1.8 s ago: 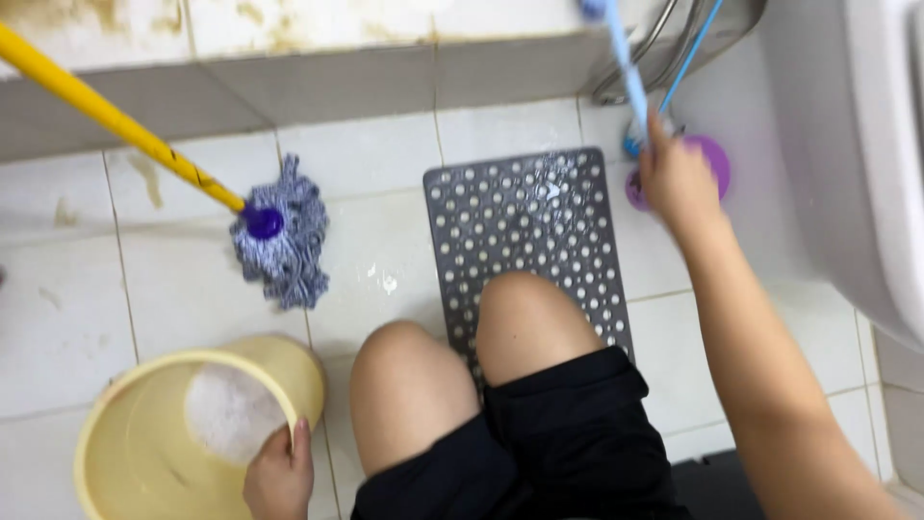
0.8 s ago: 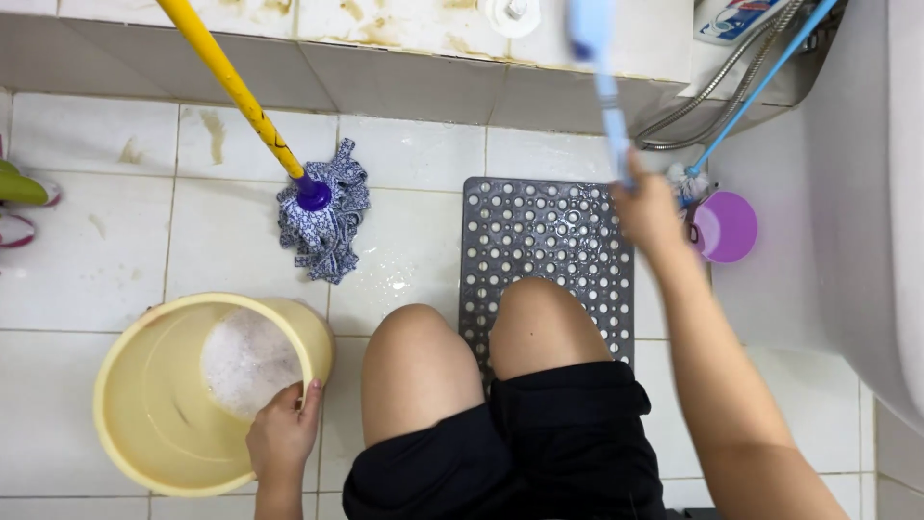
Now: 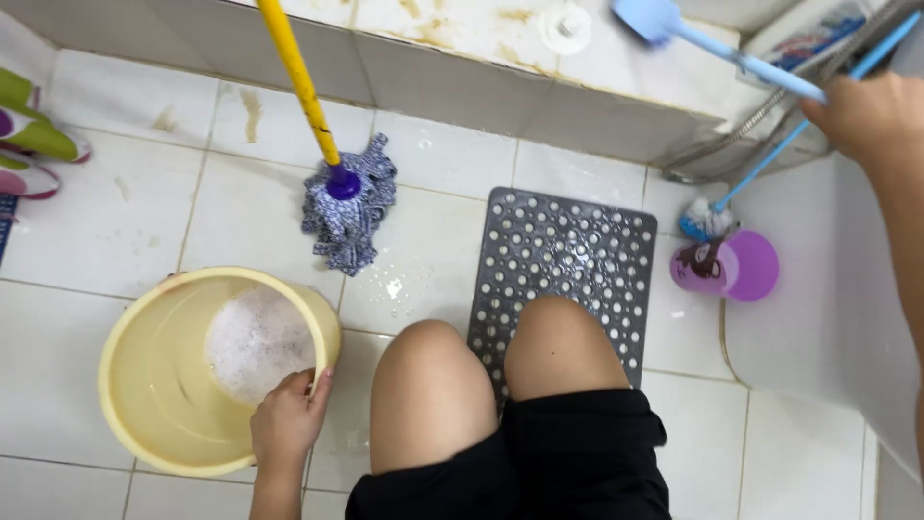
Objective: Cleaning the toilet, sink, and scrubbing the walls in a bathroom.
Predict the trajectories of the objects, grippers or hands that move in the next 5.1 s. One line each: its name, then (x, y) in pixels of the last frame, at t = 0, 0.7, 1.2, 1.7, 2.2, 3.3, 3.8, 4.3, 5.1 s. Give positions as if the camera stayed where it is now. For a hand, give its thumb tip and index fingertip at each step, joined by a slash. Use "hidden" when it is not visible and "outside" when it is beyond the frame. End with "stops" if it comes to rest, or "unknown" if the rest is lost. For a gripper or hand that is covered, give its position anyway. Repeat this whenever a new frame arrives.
light blue long-handled scrub brush: (729, 53) (563, 1) (616, 86) (631, 117) (655, 142) (664, 107) (596, 89) (558, 8) outside
left hand: (329, 370)/(320, 377) (337, 368)/(327, 377) (335, 371)/(327, 379) (338, 370)/(327, 379) (333, 371)/(324, 380) (324, 371)/(312, 376) (340, 348)/(324, 336) (342, 339)/(325, 327) (341, 322)/(325, 311)
right hand: (779, 93)/(816, 95) (625, 44)/(662, 60) (658, 157)/(680, 177) (648, 188)/(669, 210) (670, 227)/(679, 247) (675, 174)/(685, 201) (651, 160)/(659, 133) (623, 43)/(636, 37) (589, 2)/(608, 17)

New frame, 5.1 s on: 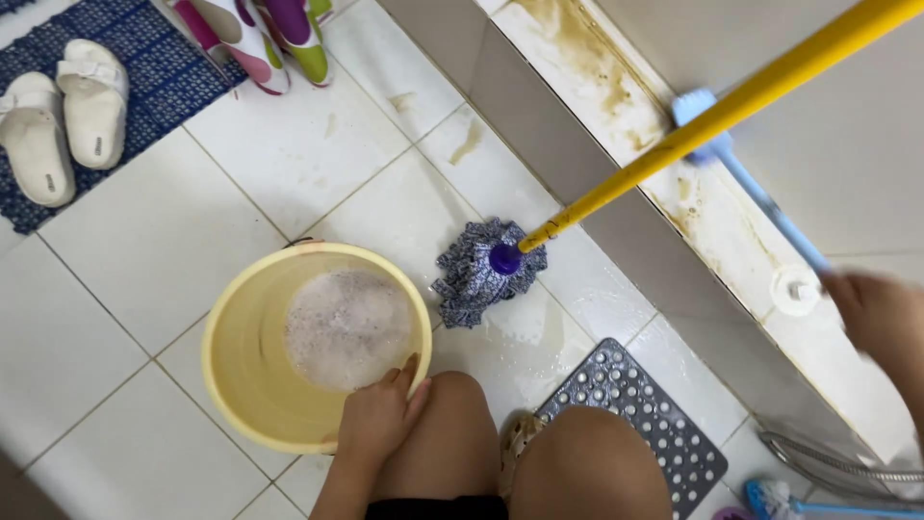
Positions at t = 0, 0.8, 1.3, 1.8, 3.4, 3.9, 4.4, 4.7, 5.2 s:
light blue long-handled scrub brush: (758, 195) (655, 133) (724, 330) (635, 460) hidden outside (699, 456) (573, 251) (671, 360)
yellow plastic bucket: (316, 347) (322, 350) (348, 307) (348, 307) (348, 307) (348, 307) (348, 307) (290, 319) (256, 292)
string mop with yellow handle: (505, 257) (505, 257) (505, 257) (502, 249) (736, 432) (739, 447) (718, 454) stops
left hand: (426, 382)/(413, 355) (430, 384)/(418, 356) (421, 349)/(406, 316) (627, 145)/(600, 152) outside outside (388, 403)/(364, 318) (346, 407)/(325, 394) (334, 382)/(303, 381)
right hand: (827, 276)/(830, 294) (692, 198)/(705, 229) (749, 434)/(764, 469) outside unknown

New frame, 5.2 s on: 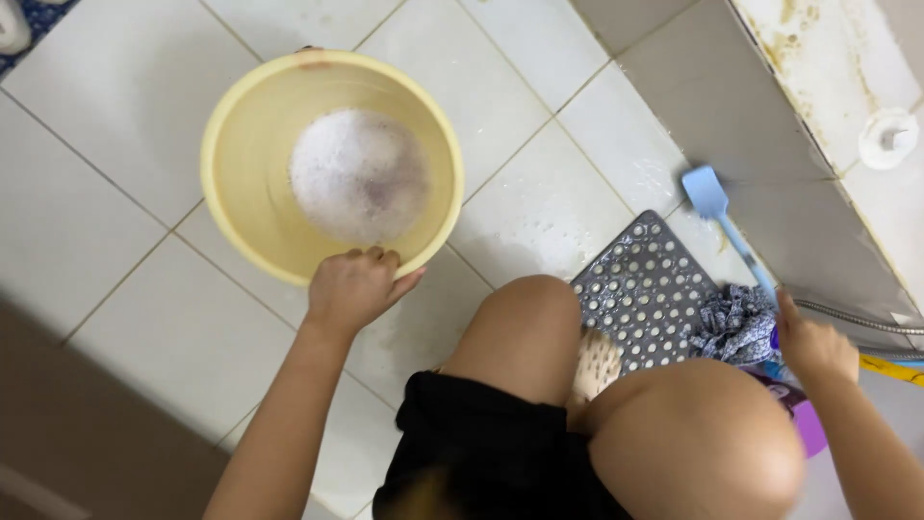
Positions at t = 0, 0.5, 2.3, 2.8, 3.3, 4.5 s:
light blue long-handled scrub brush: (741, 246) (593, 20) (543, 87) (624, 176) (609, 219) (474, 274)
yellow plastic bucket: (332, 169) (304, 159) (301, 206) stops
right hand: (771, 310)/(773, 279) (624, 73)/(622, 48) (586, 145)/(583, 123) (682, 233)/(678, 214) (717, 338)/(703, 280) (573, 431)/(567, 371)

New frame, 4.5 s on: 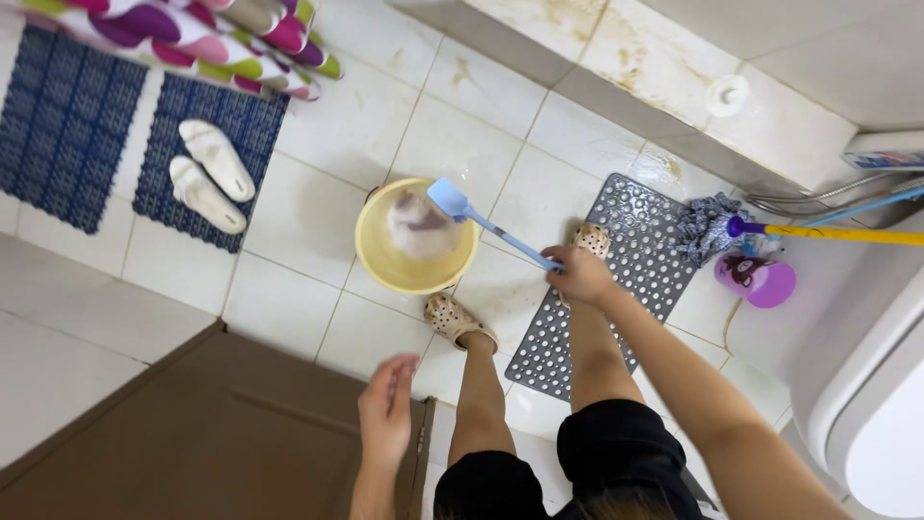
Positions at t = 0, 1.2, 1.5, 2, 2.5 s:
light blue long-handled scrub brush: (495, 231) outside (610, 9) (682, 83) (552, 62)
left hand: (406, 368)/(412, 358) (242, 90)/(265, 58) (128, 141)/(155, 108) (201, 42)/outside outside
right hand: (550, 276)/(546, 256) (607, 16)/(601, 7) (636, 77)/(633, 66) (697, 146)/(690, 143) (596, 135)/(587, 131)

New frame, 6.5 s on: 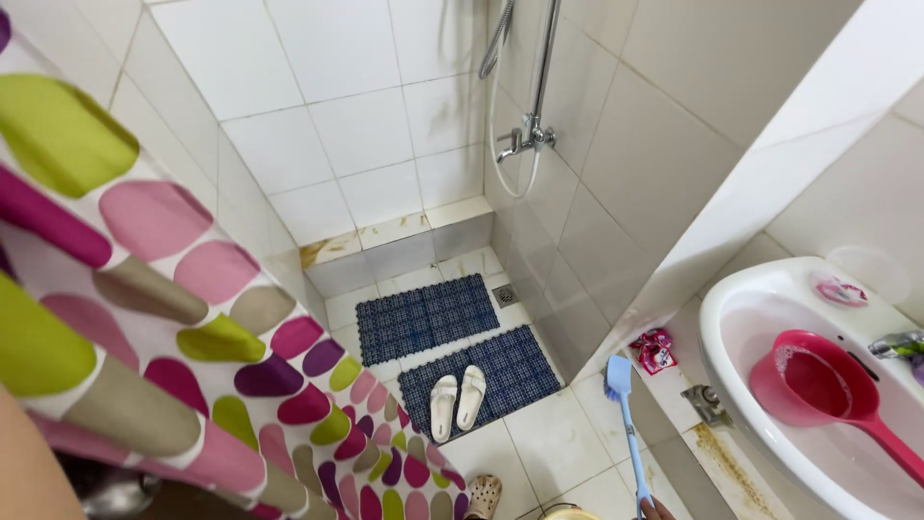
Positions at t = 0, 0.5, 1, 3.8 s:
light blue long-handled scrub brush: (631, 438) (602, 422) (632, 485) outside
right hand: (638, 485)/(638, 478) (606, 476)/(603, 470) outside outside

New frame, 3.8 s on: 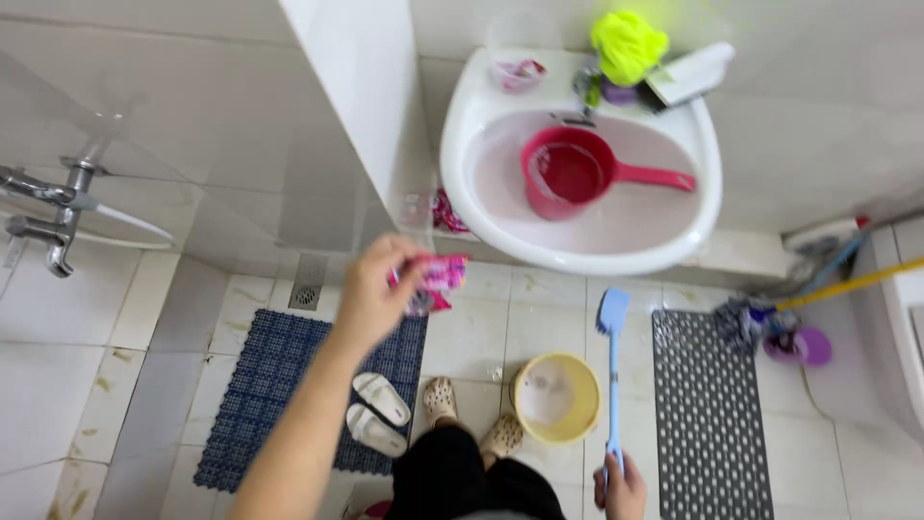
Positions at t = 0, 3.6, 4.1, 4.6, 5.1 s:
light blue long-handled scrub brush: (614, 376) (581, 317) (625, 240) hidden hidden
torn pink detergent sachet: (432, 280) hidden hidden hidden (423, 31)
right hand: (610, 466)/(609, 455) (558, 343)/(553, 337) (569, 261)/(567, 258) (517, 305)/(516, 306) (612, 103)/(624, 74)

